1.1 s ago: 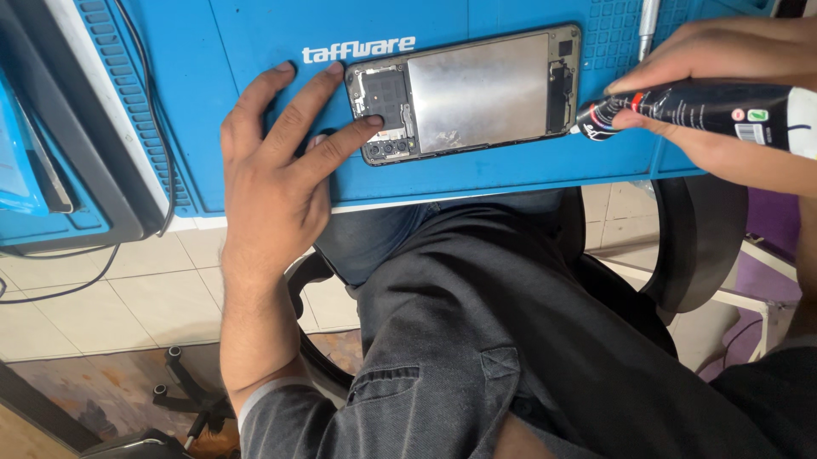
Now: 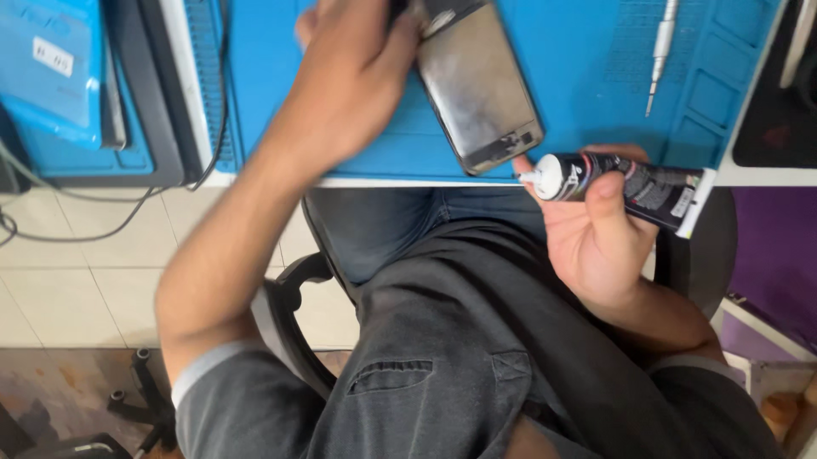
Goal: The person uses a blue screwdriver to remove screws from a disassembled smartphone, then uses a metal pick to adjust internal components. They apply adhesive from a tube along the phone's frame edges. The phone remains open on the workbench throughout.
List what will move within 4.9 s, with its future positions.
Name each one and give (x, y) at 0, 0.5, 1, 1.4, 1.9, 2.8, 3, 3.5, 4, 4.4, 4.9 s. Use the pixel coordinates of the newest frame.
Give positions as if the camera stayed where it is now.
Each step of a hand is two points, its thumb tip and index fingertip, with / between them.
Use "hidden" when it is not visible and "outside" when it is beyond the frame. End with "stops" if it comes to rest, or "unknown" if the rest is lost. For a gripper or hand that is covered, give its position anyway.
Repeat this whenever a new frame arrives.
disassembled smartphone: (475, 79) (460, 70) (460, 70) (460, 70) (460, 70) (460, 70) (460, 70) (460, 70) (460, 70) (460, 70) (465, 63)
black adhesive tube: (619, 187) (655, 112) (545, 163) (542, 171) (542, 177) (551, 182) (560, 180) (578, 179) (590, 169) (685, 25) (571, 154)
left hand: (407, 25)/outside (461, 368)/(491, 345) (397, 204)/(416, 160) (388, 178)/(429, 139) (398, 166)/(445, 139) (401, 161)/(443, 138) (400, 162)/(445, 139) (403, 157)/(442, 138) (397, 167)/(441, 138) (570, 322)/(573, 292) (399, 99)/(400, 2)
right hand: (609, 181)/(593, 160) (634, 117)/(630, 88) (487, 167)/(484, 139) (490, 167)/(480, 140) (499, 170)/(483, 141) (515, 169)/(497, 144) (523, 173)/(507, 141) (549, 173)/(527, 138) (571, 177)/(542, 137) (699, 60)/(656, 49) (558, 148)/(538, 136)

